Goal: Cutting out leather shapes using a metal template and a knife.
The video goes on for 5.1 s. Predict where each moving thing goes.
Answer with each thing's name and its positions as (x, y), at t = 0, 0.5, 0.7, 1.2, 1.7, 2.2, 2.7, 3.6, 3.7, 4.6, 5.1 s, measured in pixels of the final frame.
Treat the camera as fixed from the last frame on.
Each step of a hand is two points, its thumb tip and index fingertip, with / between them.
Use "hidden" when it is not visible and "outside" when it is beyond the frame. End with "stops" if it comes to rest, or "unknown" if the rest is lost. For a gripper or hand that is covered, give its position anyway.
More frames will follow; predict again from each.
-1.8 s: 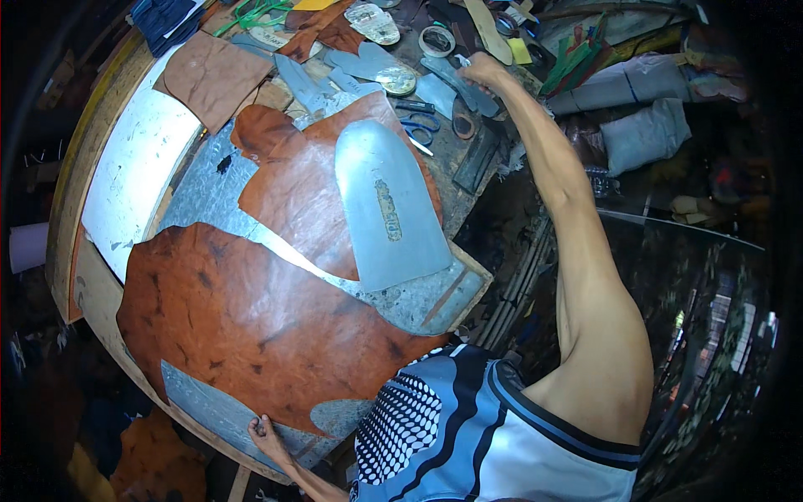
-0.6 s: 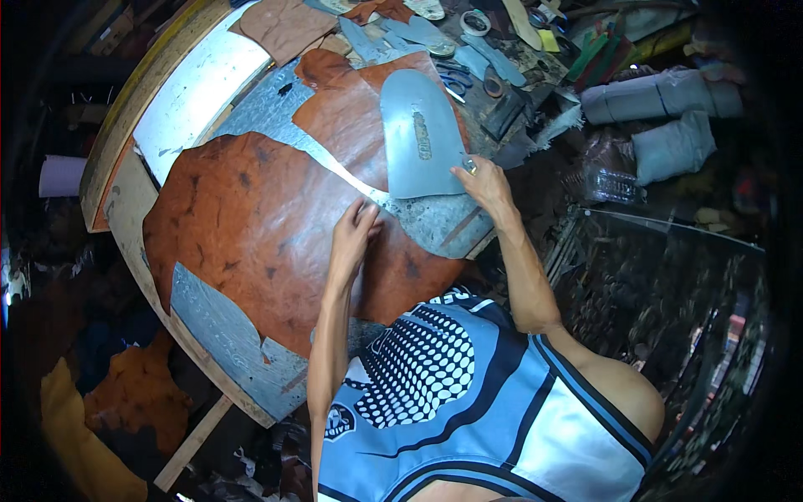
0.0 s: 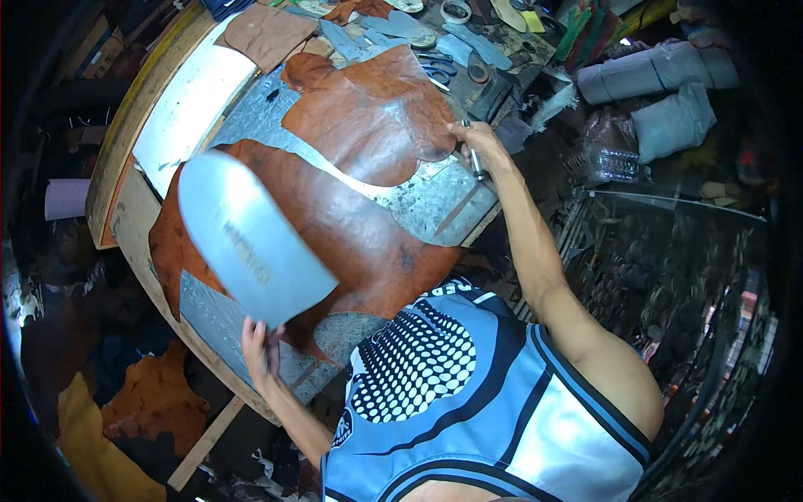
large arch-shaped metal template: (248, 241) (235, 314) (234, 316) (249, 319) (314, 147) (325, 140) stops
small rounded metal template: hidden (381, 75) (381, 75) (381, 75) (405, 83) (429, 93) (275, 299) (257, 293) (254, 288) (249, 288) (238, 300)
arch-shaped brown leather piece: (408, 103) (374, 51) (341, 45) (258, 144) stops
cutting knife: (473, 153) (455, 33) (439, 8) (433, 116) (461, 110) (496, 104) (320, 304) (296, 306) (293, 301) hidden hidden
left hand: (261, 322)/(259, 305) (269, 373)/(263, 366) (270, 375)/(263, 366) (278, 384)/(270, 374) (316, 246)/(320, 227) (299, 302)/(277, 297) (268, 328)/(243, 322) (250, 305)/(224, 290) (248, 302)/(223, 286) (258, 302)/(225, 291) (208, 295)/(197, 288)
right hand: (449, 126)/(455, 135) (445, 40)/(447, 34) (410, 31)/(412, 23) (425, 122)/(432, 113) (395, 80)/(405, 76) (462, 101)/(469, 68) (296, 300)/(288, 279) (286, 311)/(279, 288) (285, 308)/(279, 286) (282, 309)/(276, 288) (267, 322)/(256, 305)

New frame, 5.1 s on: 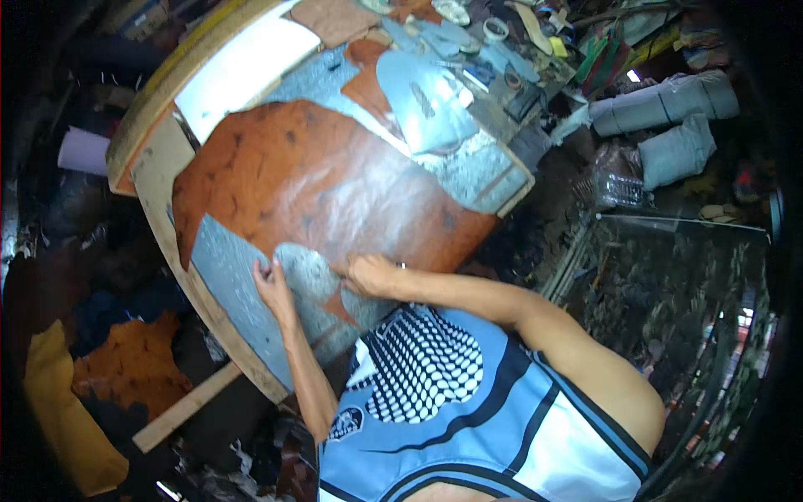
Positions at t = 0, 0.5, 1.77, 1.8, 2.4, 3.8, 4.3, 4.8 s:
small rounded metal template: (306, 271) (291, 281) (395, 180) (394, 181) (528, 161) (273, 221) (280, 260) (279, 256)
large brown leather hide: (320, 195) (320, 195) (300, 197) (300, 197) (390, 189) (342, 226) (346, 202) (346, 202)
cutting knife: hidden hidden (460, 195) (458, 196) hidden (343, 204) (347, 256) (336, 252)
left hand: (276, 258)/(259, 257) (258, 270)/(252, 267) (280, 249)/(284, 246) (281, 249)/(285, 244) (418, 283)/(423, 290) (315, 315)/(296, 303) (303, 277)/(264, 262) (309, 287)/(276, 271)
right hand: (348, 283)/(336, 265) (341, 294)/(325, 279) (437, 177)/(439, 175) (438, 177)/(440, 176) (565, 168)/(562, 166) (316, 200)/(316, 195) (331, 257)/(327, 227) (330, 266)/(318, 238)

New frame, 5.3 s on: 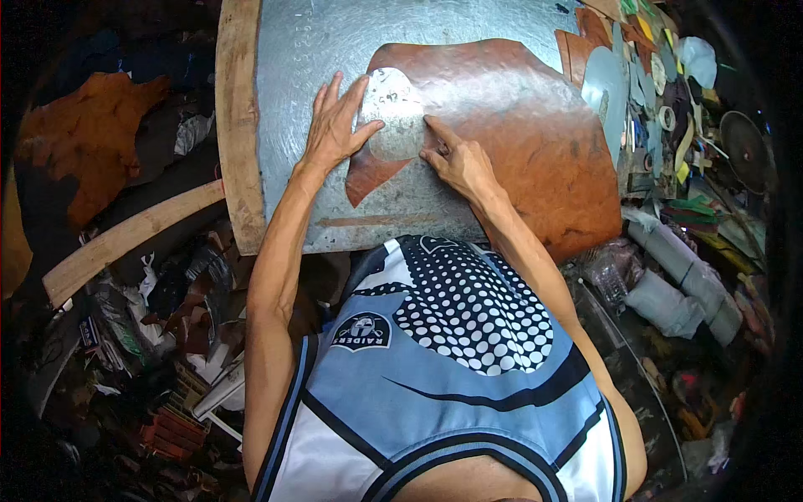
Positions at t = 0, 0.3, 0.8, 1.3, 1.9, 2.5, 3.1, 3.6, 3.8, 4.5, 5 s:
small rounded metal template: (394, 114) (393, 114) (391, 114) (394, 115) (401, 118) (433, 115) (441, 121) (421, 122) (412, 122) (419, 113) (416, 108)
cutting knife: (443, 149) (442, 149) (444, 149) (442, 152) (428, 224) (385, 99) (389, 105) (384, 130) (384, 142) (389, 148) (402, 139)
left hand: (382, 125)/(367, 78) (376, 118)/(355, 72) (380, 128)/(360, 77) (377, 130)/(369, 87) (385, 128)/(389, 116) (445, 129)/(421, 105) (446, 130)/(435, 96) (451, 134)/(439, 102) (443, 138)/(432, 102) (389, 121)/(408, 102) (386, 121)/(411, 95)
right hand: (428, 153)/(432, 118) (427, 154)/(431, 118) (428, 153)/(432, 117) (430, 153)/(431, 117) (426, 234)/(429, 203) (380, 107)/(388, 92) (384, 112)/(391, 96) (385, 142)/(395, 133) (387, 152)/(394, 140) (397, 158)/(398, 147) (415, 145)/(406, 138)

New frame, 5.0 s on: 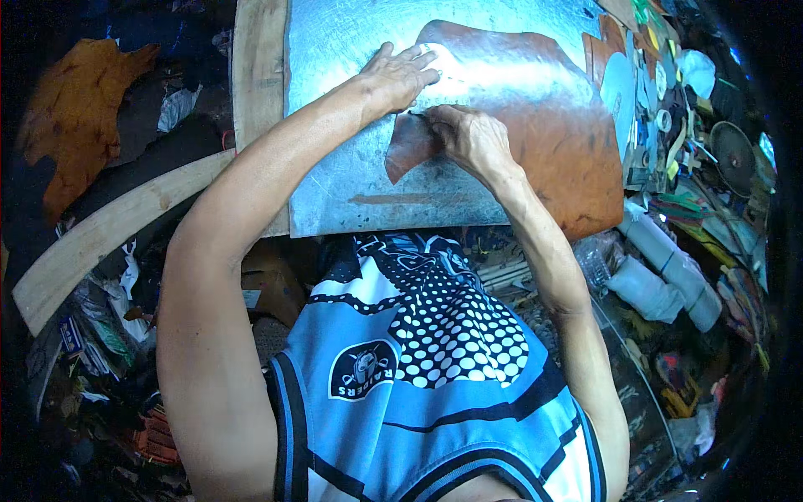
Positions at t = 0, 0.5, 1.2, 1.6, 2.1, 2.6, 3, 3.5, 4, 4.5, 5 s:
small rounded metal template: (439, 87) (449, 93) (445, 88) (443, 89) (444, 89) (443, 91) (443, 92) (444, 91) (451, 91) stops
cutting knife: (429, 117) (424, 125) (437, 147) (444, 145) (447, 139) (468, 138) (474, 132) (472, 122) (439, 42) (430, 40) (429, 45)
left hand: (407, 97)/(435, 74) (414, 96)/(441, 72) (410, 91)/(437, 70) (411, 98)/(436, 70) (430, 123)/(435, 73) (425, 125)/(431, 75) (424, 125)/(430, 76) (421, 121)/(428, 77) (422, 104)/(426, 87) (428, 102)/(428, 91) (430, 105)/(429, 94)
right hand: (444, 124)/(433, 116) (428, 139)/(429, 131) (443, 154)/(441, 143) (453, 152)/(447, 141) (465, 147)/(457, 139) (486, 139)/(469, 129) (492, 130)/(473, 126) (493, 113)/(477, 116) (451, 41)/(437, 37) (438, 43)/(421, 43) (437, 45)/(421, 46)

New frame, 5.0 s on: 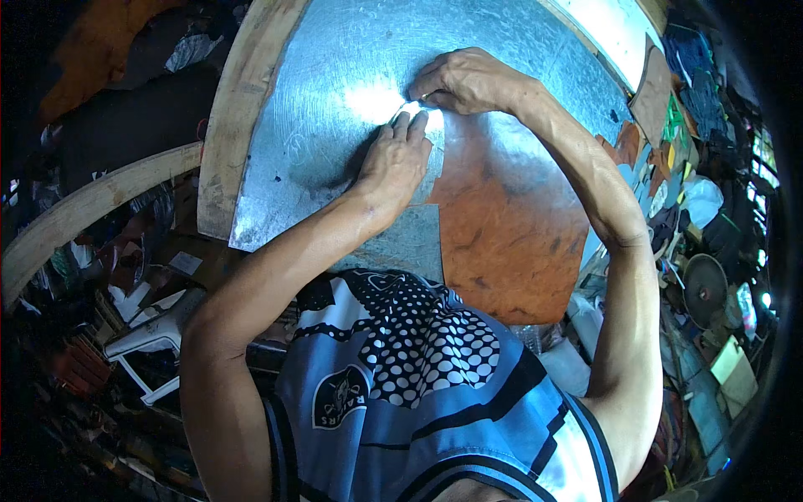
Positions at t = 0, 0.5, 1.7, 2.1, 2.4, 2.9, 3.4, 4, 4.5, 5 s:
small rounded metal template: (430, 153) (420, 151) (421, 136) (434, 137) (434, 145) (433, 150) stops
cutting knife: (424, 97) (419, 91) (459, 151) (474, 113) (428, 95) (419, 94) (425, 94) (435, 100) (443, 107) (449, 130)
left hand: (402, 158)/(406, 145) (385, 172)/(409, 138) (404, 157)/(421, 124) (411, 158)/(426, 134) (398, 162)/(421, 142) (400, 159)/(420, 143) (396, 161)/(419, 146) stops
right hand: (431, 99)/(416, 95) (428, 93)/(411, 85) (445, 159)/(457, 126) (473, 122)/(471, 103) (444, 98)/(429, 88) (434, 96)/(419, 89) (438, 93)/(426, 84) (450, 105)/(439, 95) (455, 115)/(443, 101) (455, 134)/(453, 121)

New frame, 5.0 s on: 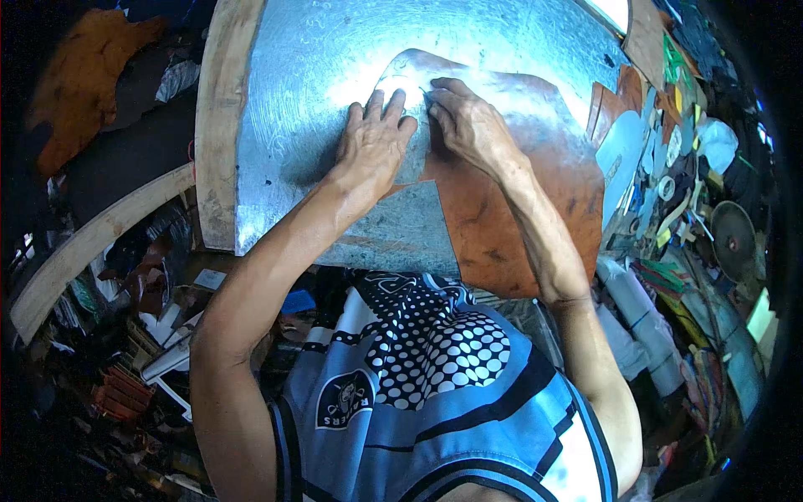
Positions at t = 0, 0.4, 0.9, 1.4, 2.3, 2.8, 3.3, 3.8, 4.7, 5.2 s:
small rounded metal template: (414, 128) (415, 133) (414, 130) (408, 130) (410, 130) (419, 125) (420, 116) (421, 112) (423, 116) (416, 106)
cutting knife: (433, 104) (435, 149) (442, 169) (443, 154) (444, 144) (441, 175) (431, 161) (433, 163) (443, 198) (434, 169)
left hand: (384, 149)/(403, 122) (383, 148)/(406, 118) (384, 149)/(406, 113) (379, 148)/(400, 113) (378, 145)/(400, 111) (411, 157)/(411, 112) (411, 143)/(407, 101) (414, 136)/(408, 91) stops
right hand: (440, 107)/(435, 94) (438, 155)/(439, 142) (448, 177)/(449, 164) (460, 157)/(440, 144) (461, 148)/(446, 137) (439, 183)/(445, 163) (433, 170)/(437, 154) (434, 169)/(437, 155) (444, 200)/(447, 184) (450, 180)/(438, 163)

